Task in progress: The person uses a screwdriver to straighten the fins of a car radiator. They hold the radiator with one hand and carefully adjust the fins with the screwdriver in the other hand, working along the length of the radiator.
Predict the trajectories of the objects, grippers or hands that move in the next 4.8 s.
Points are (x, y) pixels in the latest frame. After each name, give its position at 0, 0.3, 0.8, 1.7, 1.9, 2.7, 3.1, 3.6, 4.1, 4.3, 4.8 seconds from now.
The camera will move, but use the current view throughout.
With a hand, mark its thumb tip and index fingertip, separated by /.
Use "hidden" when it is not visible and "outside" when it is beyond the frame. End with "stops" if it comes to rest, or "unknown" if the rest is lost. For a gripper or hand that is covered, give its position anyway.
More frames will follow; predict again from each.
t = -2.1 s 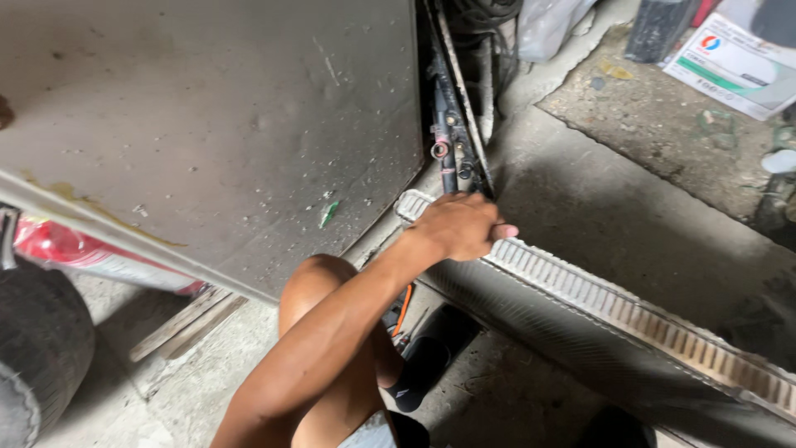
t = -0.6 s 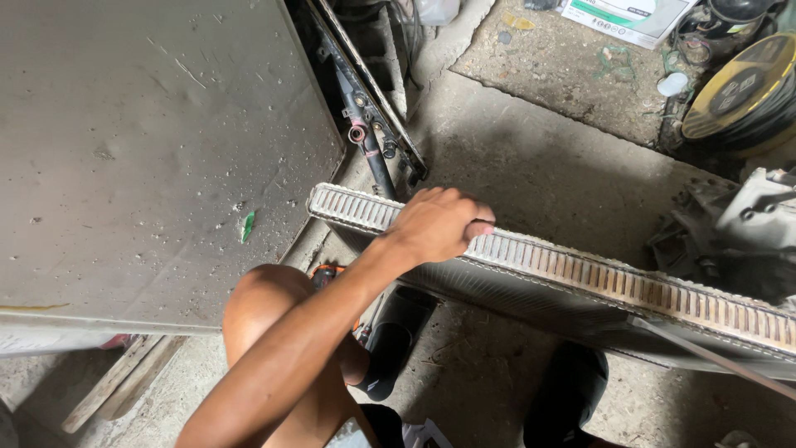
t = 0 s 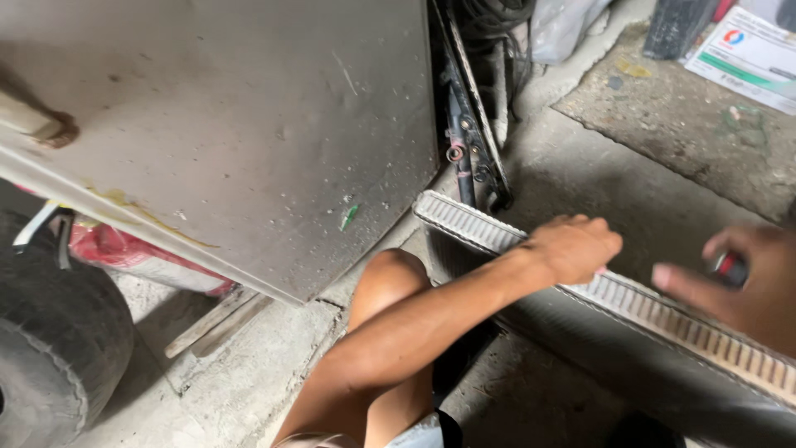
aluminium car radiator: (628, 311) (616, 296) (608, 293) (643, 324) (647, 328) (647, 328) (649, 330) (644, 331) (652, 335) stops
red and black screwdriver: (729, 268) (694, 327) (688, 332) (674, 342) (673, 345) (676, 348) (675, 348) (671, 352) (683, 355) stops
left hand: (594, 268)/(605, 254) (602, 267)/(613, 253) (608, 265)/(612, 246) (570, 260)/(577, 261) (576, 258)/(584, 262) (584, 261)/(590, 253) (561, 262)/(585, 253) (582, 240)/(577, 238) (585, 274)/(586, 262) (572, 258)/(571, 261) (611, 258)/(603, 260)
right hand: (661, 287)/(716, 247) (641, 352)/(680, 310) (640, 341)/(657, 315) (655, 356)/(673, 301) (653, 361)/(671, 304) (652, 361)/(671, 305) (651, 359)/(672, 305) (650, 363)/(670, 310) (655, 369)/(678, 308) stops

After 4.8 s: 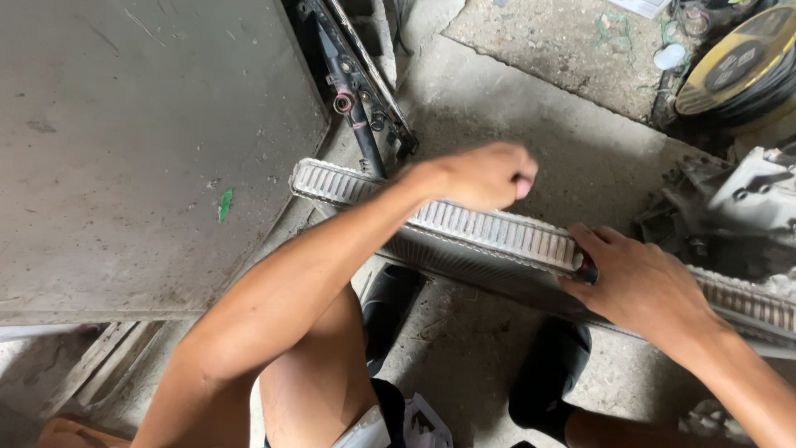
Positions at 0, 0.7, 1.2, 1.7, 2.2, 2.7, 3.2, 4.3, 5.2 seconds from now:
aluminium car radiator: (557, 254) (559, 256) (551, 255) (550, 256) (553, 254) (547, 253) (543, 252) stops
red and black screwdriver: (587, 268) (588, 269) (580, 270) (581, 270) (580, 269) (572, 268) (569, 265) (558, 266) (561, 263)
left hand: (515, 192)/(509, 194) (493, 207)/(495, 205) (503, 201)/(501, 210) (500, 217)/(504, 211) (501, 206)/(519, 207) (501, 199)/(509, 193) (481, 215)/(492, 215) (502, 219)/(508, 216) (522, 229)/(526, 210)
right hand: (563, 286)/(578, 225) (567, 288)/(579, 226) (560, 288)/(574, 229) (560, 285)/(573, 227) (560, 283)/(574, 226) (554, 282)/(568, 229) (551, 279)/(563, 224) stops

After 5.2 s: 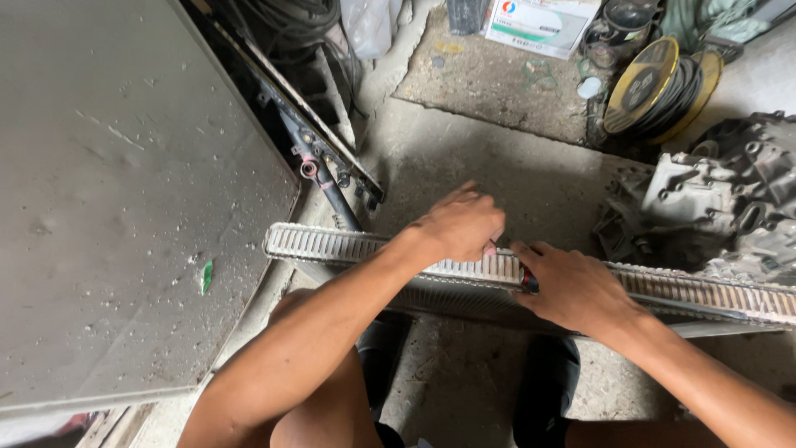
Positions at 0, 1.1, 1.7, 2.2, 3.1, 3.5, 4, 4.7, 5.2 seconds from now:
aluminium car radiator: (507, 274) (483, 254) (531, 272) (530, 263) (532, 265) (536, 265) (524, 261) (523, 264) (528, 268)
red and black screwdriver: (529, 280) hidden (576, 280) (719, 295) (608, 224) (603, 248) (631, 282) (656, 290) (688, 304)
left hand: (488, 255)/(489, 237) (523, 236)/(527, 218) (444, 274)/(431, 236) (443, 278)/(433, 230) (468, 274)/(461, 223) (484, 281)/(462, 228) (477, 285)/(454, 227) (474, 288)/(447, 234) (480, 290)/(455, 236)

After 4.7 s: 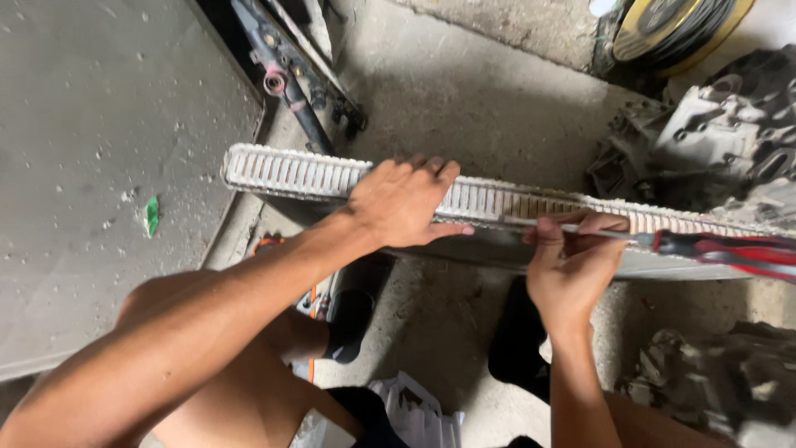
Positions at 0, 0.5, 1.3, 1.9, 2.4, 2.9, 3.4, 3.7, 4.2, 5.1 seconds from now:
red and black screwdriver: (665, 243) (696, 259) (689, 238) (712, 230) (689, 217) (671, 125) (663, 144) (668, 135) (691, 144) (702, 151)
left hand: (467, 233)/(440, 171) (474, 235)/(449, 174) (482, 243)/(456, 181) (491, 243)/(467, 181) (488, 236)/(464, 173) (487, 238)/(461, 181) (490, 232)/(465, 173) (492, 233)/(472, 171) (491, 236)/(466, 174) (503, 249)/(473, 188)
right hand: (542, 220)/(577, 226) (564, 224)/(603, 235) (560, 225)/(599, 229) (580, 224)/(621, 228) (572, 215)/(603, 215) (568, 192)/(583, 176) (566, 195)/(582, 184) (574, 196)/(581, 184) (565, 190)/(589, 181) (588, 191)/(611, 186)

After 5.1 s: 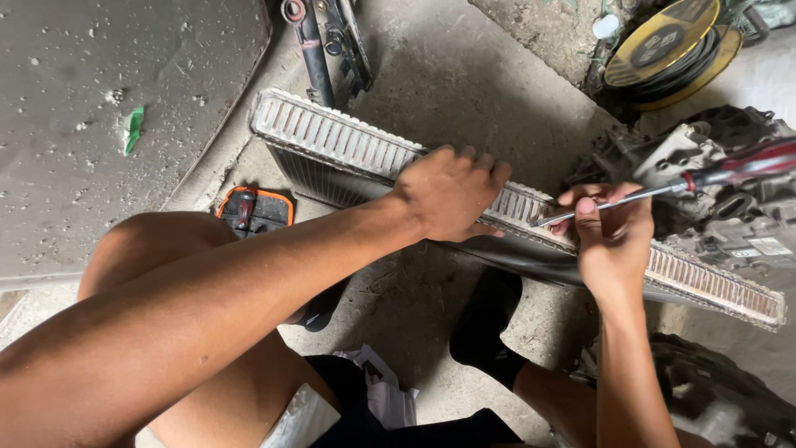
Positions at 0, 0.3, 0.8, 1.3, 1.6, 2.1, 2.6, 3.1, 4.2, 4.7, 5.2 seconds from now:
aluminium car radiator: (520, 212) (519, 210) (517, 207) (517, 205) (520, 207) (520, 208) (519, 208) (519, 207) (495, 213) (491, 215) (481, 214)
red and black screwdriver: (694, 182) (722, 200) (700, 214) (617, 150) (745, 200) (681, 165) (715, 173) (724, 166) (636, 204) (626, 219) (610, 214)
left hand: (499, 239)/(478, 175) (497, 235)/(479, 172) (496, 235)/(478, 168) (497, 231)/(487, 160) (500, 232)/(492, 161) (500, 234)/(483, 168) (500, 233)/(491, 167) (497, 233)/(478, 170) (467, 233)/(460, 166) (465, 233)/(454, 169) (460, 231)/(454, 166)
right hand: (585, 198)/(607, 198) (586, 207)/(619, 207) (573, 208)/(602, 216) (557, 205)/(566, 191) (605, 193)/(629, 201) (582, 192)/(602, 181) (581, 181)/(606, 192) (588, 181)/(616, 185) (523, 194)/(547, 198) (522, 195)/(542, 202) (514, 192)/(531, 200)

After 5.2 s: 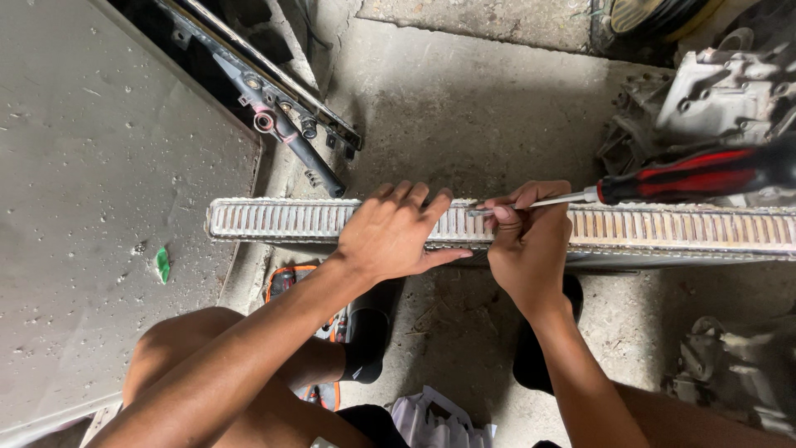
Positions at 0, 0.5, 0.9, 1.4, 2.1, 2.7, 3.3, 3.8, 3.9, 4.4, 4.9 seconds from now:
aluminium car radiator: (480, 231) (481, 232) (484, 231) (484, 236) (496, 233) (522, 246) (506, 215) (521, 209) (526, 208) (524, 205) (533, 210)
red and black screwdriver: (612, 190) (615, 185) (613, 177) (605, 184) (645, 192) (735, 231) (593, 256) (381, 305) (380, 301) (667, 225) (715, 170)
left hand: (464, 255)/(438, 195) (463, 261)/(440, 200) (465, 259)/(441, 197) (465, 260)/(441, 199) (470, 260)/(442, 201) (468, 273)/(442, 211) (454, 245)/(432, 185) (444, 217)/(429, 162) (446, 220)/(432, 166) (476, 230)/(441, 170) (522, 240)/(488, 179)
right hand: (501, 201)/(518, 204) (503, 200)/(519, 201) (506, 204)/(520, 205) (505, 209)/(519, 209) (524, 218)/(542, 214) (579, 222)/(612, 224) (470, 254)/(484, 252) (351, 346)/(358, 333) (346, 348)/(353, 335) (516, 230)/(544, 218) (564, 193)/(602, 184)

